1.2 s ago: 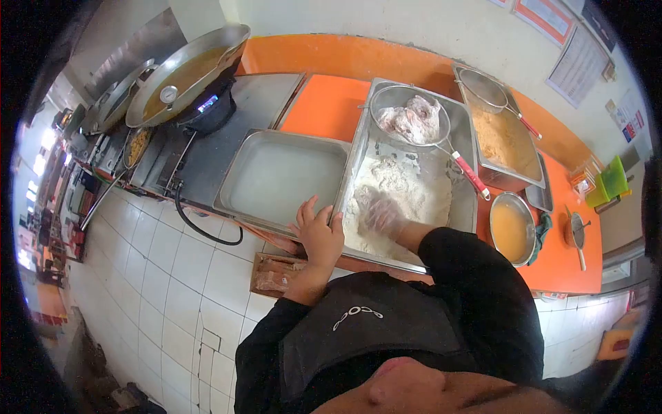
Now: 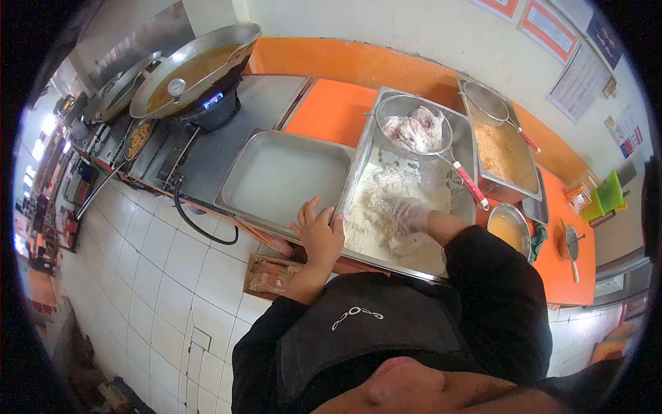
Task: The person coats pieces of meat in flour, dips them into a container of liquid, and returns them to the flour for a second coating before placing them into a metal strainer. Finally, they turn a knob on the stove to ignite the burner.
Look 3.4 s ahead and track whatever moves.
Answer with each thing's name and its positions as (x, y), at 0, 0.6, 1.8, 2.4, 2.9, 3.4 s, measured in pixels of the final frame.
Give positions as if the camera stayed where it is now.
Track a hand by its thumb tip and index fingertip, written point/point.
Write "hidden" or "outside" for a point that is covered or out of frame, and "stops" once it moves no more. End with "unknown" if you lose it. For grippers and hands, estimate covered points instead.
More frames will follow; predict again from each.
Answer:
flour-coated meat piece: (391, 211) (369, 221) (393, 196) (370, 209) (409, 206) (390, 196)
right hand: (390, 228)/(389, 221) (372, 230)/(374, 221) (382, 197)/(386, 195) (362, 202)/(368, 197) (395, 203)/(390, 197) (392, 196)/(392, 192)

